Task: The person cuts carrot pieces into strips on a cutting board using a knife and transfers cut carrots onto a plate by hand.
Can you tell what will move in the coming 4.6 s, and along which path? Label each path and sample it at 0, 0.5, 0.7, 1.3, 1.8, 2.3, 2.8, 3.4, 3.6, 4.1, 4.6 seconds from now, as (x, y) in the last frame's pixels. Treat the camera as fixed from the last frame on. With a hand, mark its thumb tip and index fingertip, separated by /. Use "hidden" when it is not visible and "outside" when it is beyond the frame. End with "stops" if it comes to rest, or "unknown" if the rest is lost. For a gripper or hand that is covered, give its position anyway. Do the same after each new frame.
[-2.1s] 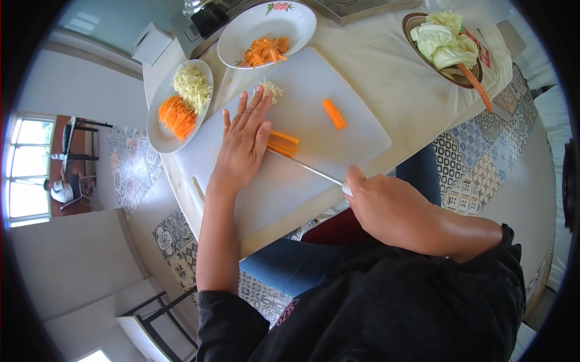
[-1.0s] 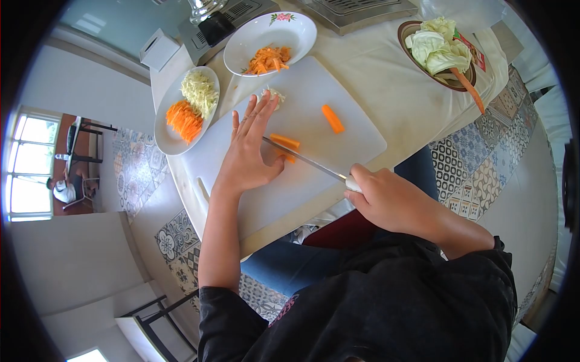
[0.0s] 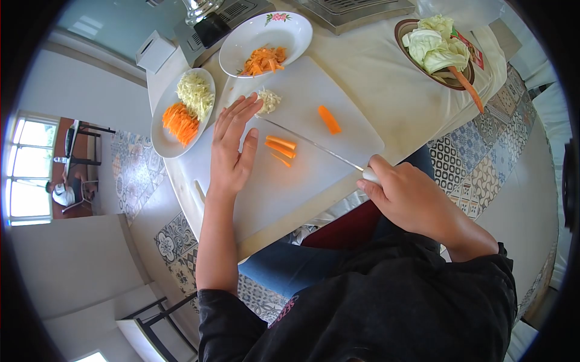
white-handled kitchen knife: (332, 154) (320, 156) (342, 136) (341, 140) (340, 143) (321, 152) (316, 149) (316, 143) (317, 146) (313, 150) (314, 157)
thin carrot slice cut into strips: (282, 141) (282, 141) (282, 141) (284, 144) (283, 141) (283, 141) (283, 141) (283, 141) (283, 141) (283, 141) (290, 151)
left hand: (254, 132)/(260, 105) (260, 130)/(260, 101) (255, 130)/(252, 116) (266, 143)/(270, 138) (254, 141)/(266, 132) (264, 124)/(264, 100) (266, 124)/(265, 98) (264, 123)/(261, 95) (264, 122)/(261, 94) (241, 137)/(242, 120) (296, 172)/(280, 151)
right hand: (365, 184)/(380, 179) (350, 182)/(366, 175) (368, 165)/(385, 164) (372, 173)/(390, 173) (371, 175)/(388, 174) (351, 170)/(365, 163) (346, 166)/(359, 157) (342, 157)/(359, 151) (342, 161)/(359, 155) (341, 168)/(354, 162) (341, 180)/(357, 172)

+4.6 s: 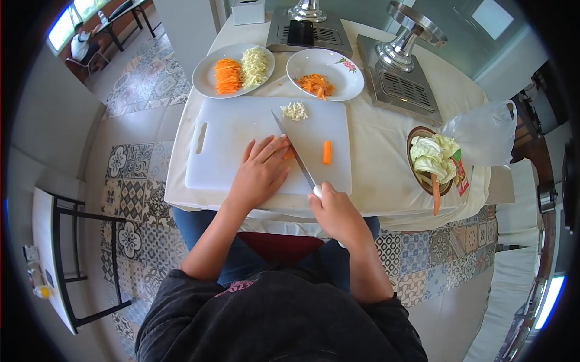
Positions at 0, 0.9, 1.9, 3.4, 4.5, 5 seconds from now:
white-handled kitchen knife: (304, 168) (308, 170) (298, 191) (307, 177) (296, 164) (296, 165)
tapered carrot stick: (284, 152) (282, 157) (253, 154) (251, 143) stops
left hand: (285, 169)/(285, 148) (277, 159)/(282, 151) (259, 150)/(264, 141) (282, 161)/(281, 154) stops
right hand: (311, 194)/(323, 198) (319, 204)/(328, 202) (317, 228)/(328, 222) (326, 210)/(339, 210) (317, 198)/(328, 196) (316, 201)/(328, 198)

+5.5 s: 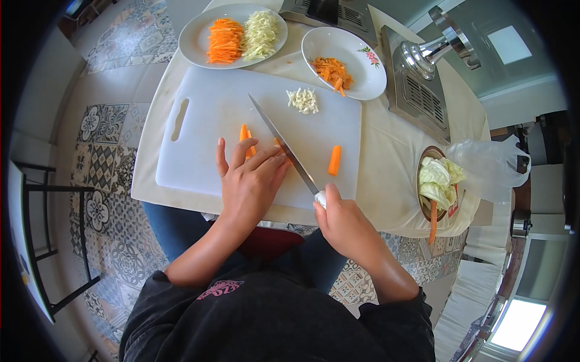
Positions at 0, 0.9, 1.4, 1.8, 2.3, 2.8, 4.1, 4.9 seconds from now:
white-handled kitchen knife: (295, 162) (306, 170) (309, 172) (311, 173) (310, 173) (301, 177) (296, 178) (317, 173)
right hand: (316, 204)/(329, 201) (324, 215)/(337, 213) unknown

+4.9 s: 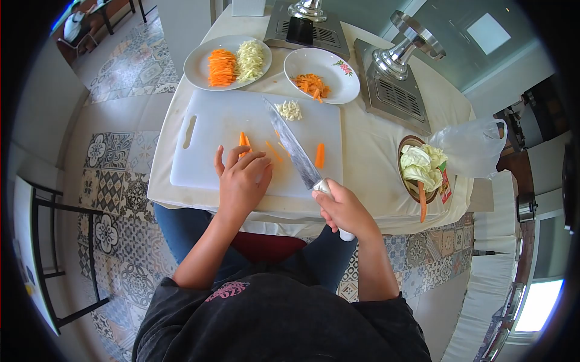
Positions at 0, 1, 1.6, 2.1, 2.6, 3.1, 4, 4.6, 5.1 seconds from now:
white-handled kitchen knife: (304, 163) (310, 160) (306, 158) (307, 152) (305, 150) (296, 151) (289, 153) (294, 148) (293, 148)
thin carrot slice cut into strips: (274, 151) (278, 151) (294, 152) (237, 95) (225, 57) (226, 62) hidden hidden hidden
left hand: (267, 167)/(268, 161) (265, 149)/(264, 150) (285, 158)/(282, 154) (231, 100)/(228, 96) (218, 55)/(222, 51) (279, 110)/(286, 113) (273, 130)/(270, 136) (224, 58)/(222, 59) (228, 54)/(234, 51)
right hand: (313, 192)/(320, 200) (314, 185)/(313, 193) (308, 181)/(307, 191) (307, 178)/(306, 185) (306, 178)/(302, 181) (300, 181)/(296, 191) (287, 180)/(283, 185) (290, 178)/(286, 179) (289, 179)/(286, 180)

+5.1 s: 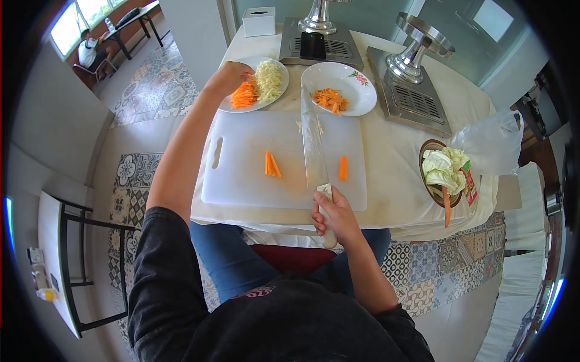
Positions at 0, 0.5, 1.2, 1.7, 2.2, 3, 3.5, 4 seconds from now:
white-handled kitchen knife: (315, 163) (315, 165) (317, 165) (324, 170) (332, 192) (320, 193) (306, 193) (304, 195)
narrow carrot slice: (276, 166) (276, 166) (276, 177) (282, 175) (286, 174) (288, 177) (287, 173) (286, 173)
left hand: (246, 77)/(251, 73) (266, 153)/(266, 140) (272, 178)/(276, 174) (282, 174)/(285, 171) (277, 190)/(277, 183) (287, 186)/(283, 174) stops
right hand: (314, 193)/(310, 193) (314, 191)/(315, 199) (315, 193)/(316, 198) (323, 199)/(322, 204) (336, 223)/(339, 228) (332, 229)/(342, 230) (319, 230)/(332, 227) (317, 231)/(330, 227)

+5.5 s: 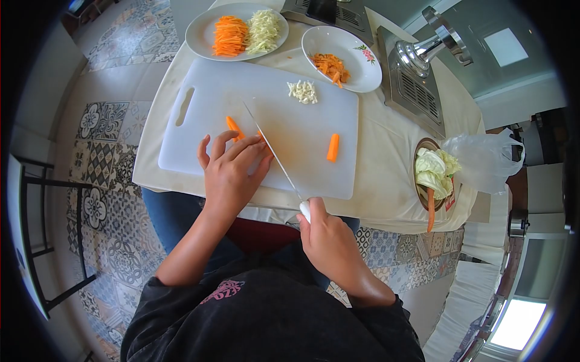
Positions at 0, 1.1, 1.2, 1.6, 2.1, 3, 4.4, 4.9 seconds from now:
white-handled kitchen knife: (285, 171) (294, 174) (295, 168) (306, 159) (320, 177) (305, 173) (301, 171) (299, 167)
narrow carrot slice: (265, 143) (282, 156) (283, 155) (284, 152) (289, 155) (284, 149) stops
left hand: (263, 157)/(261, 147) (263, 158)/(261, 147) (263, 158)/(262, 148) (265, 160)/(266, 149) (276, 156)/(284, 147) (278, 169)/(283, 156) stops
right hand: (301, 216)/(313, 215) (315, 214)/(325, 210) (314, 212)/(326, 208) (320, 204)/(332, 205) (332, 219)/(342, 217) (328, 214)/(339, 210) (324, 213)/(334, 209) (323, 206)/(332, 202)

